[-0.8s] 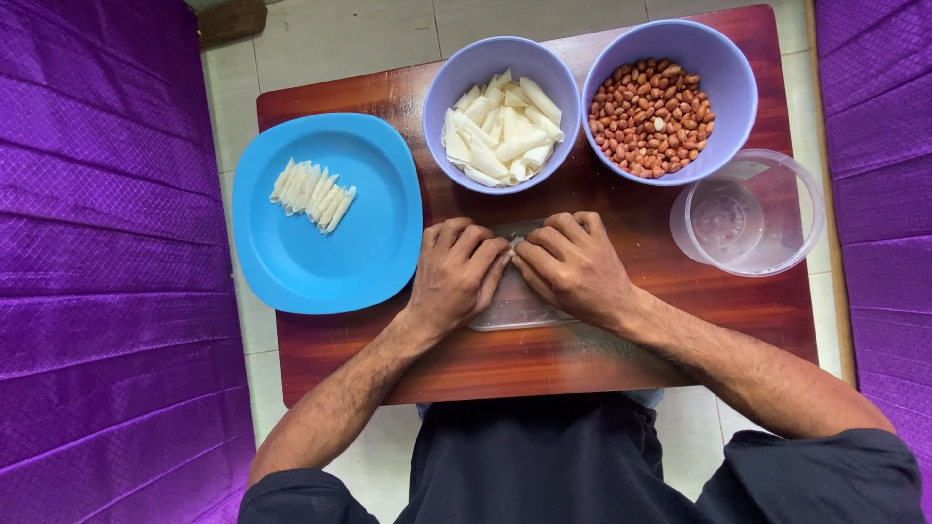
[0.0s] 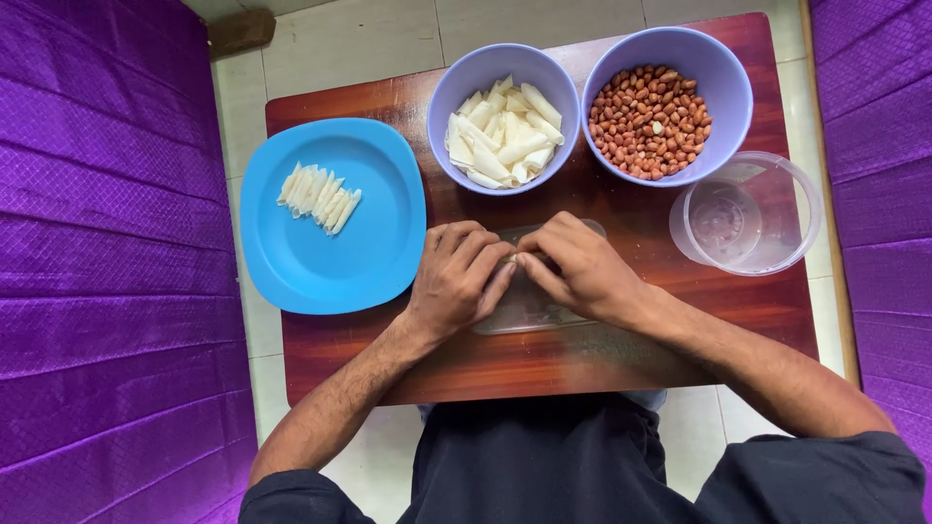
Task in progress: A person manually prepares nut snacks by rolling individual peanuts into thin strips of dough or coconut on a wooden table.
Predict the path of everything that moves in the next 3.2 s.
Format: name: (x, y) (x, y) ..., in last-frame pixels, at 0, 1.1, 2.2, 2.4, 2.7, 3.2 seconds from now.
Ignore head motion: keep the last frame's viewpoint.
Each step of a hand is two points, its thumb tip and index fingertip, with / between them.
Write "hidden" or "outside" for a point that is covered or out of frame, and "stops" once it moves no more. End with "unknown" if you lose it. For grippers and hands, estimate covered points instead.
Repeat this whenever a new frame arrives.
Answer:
left hand: (515, 263)/(512, 253) (528, 273)/(538, 274) (524, 266)/(523, 248) (527, 264)/(522, 254) (525, 260)/(522, 258) (519, 261)/(510, 259)

